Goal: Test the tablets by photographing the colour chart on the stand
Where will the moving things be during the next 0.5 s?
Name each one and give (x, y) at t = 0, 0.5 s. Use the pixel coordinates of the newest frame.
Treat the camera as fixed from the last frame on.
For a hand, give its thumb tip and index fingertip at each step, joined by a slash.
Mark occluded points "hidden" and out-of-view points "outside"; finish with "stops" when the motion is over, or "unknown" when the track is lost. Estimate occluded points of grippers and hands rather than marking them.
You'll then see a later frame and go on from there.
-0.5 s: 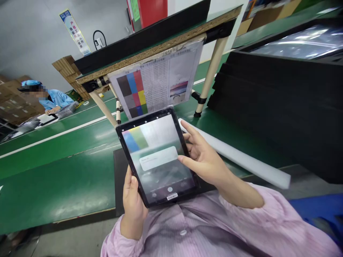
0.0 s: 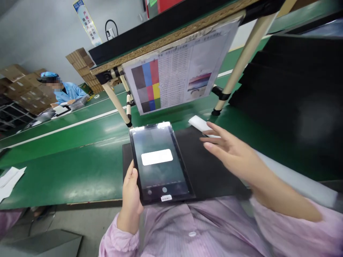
black tablet with white label: (160, 163) (148, 169)
left hand: (135, 166)/(135, 159) (121, 178)/(116, 173)
right hand: (203, 141)/(207, 124) (214, 156)/(216, 158)

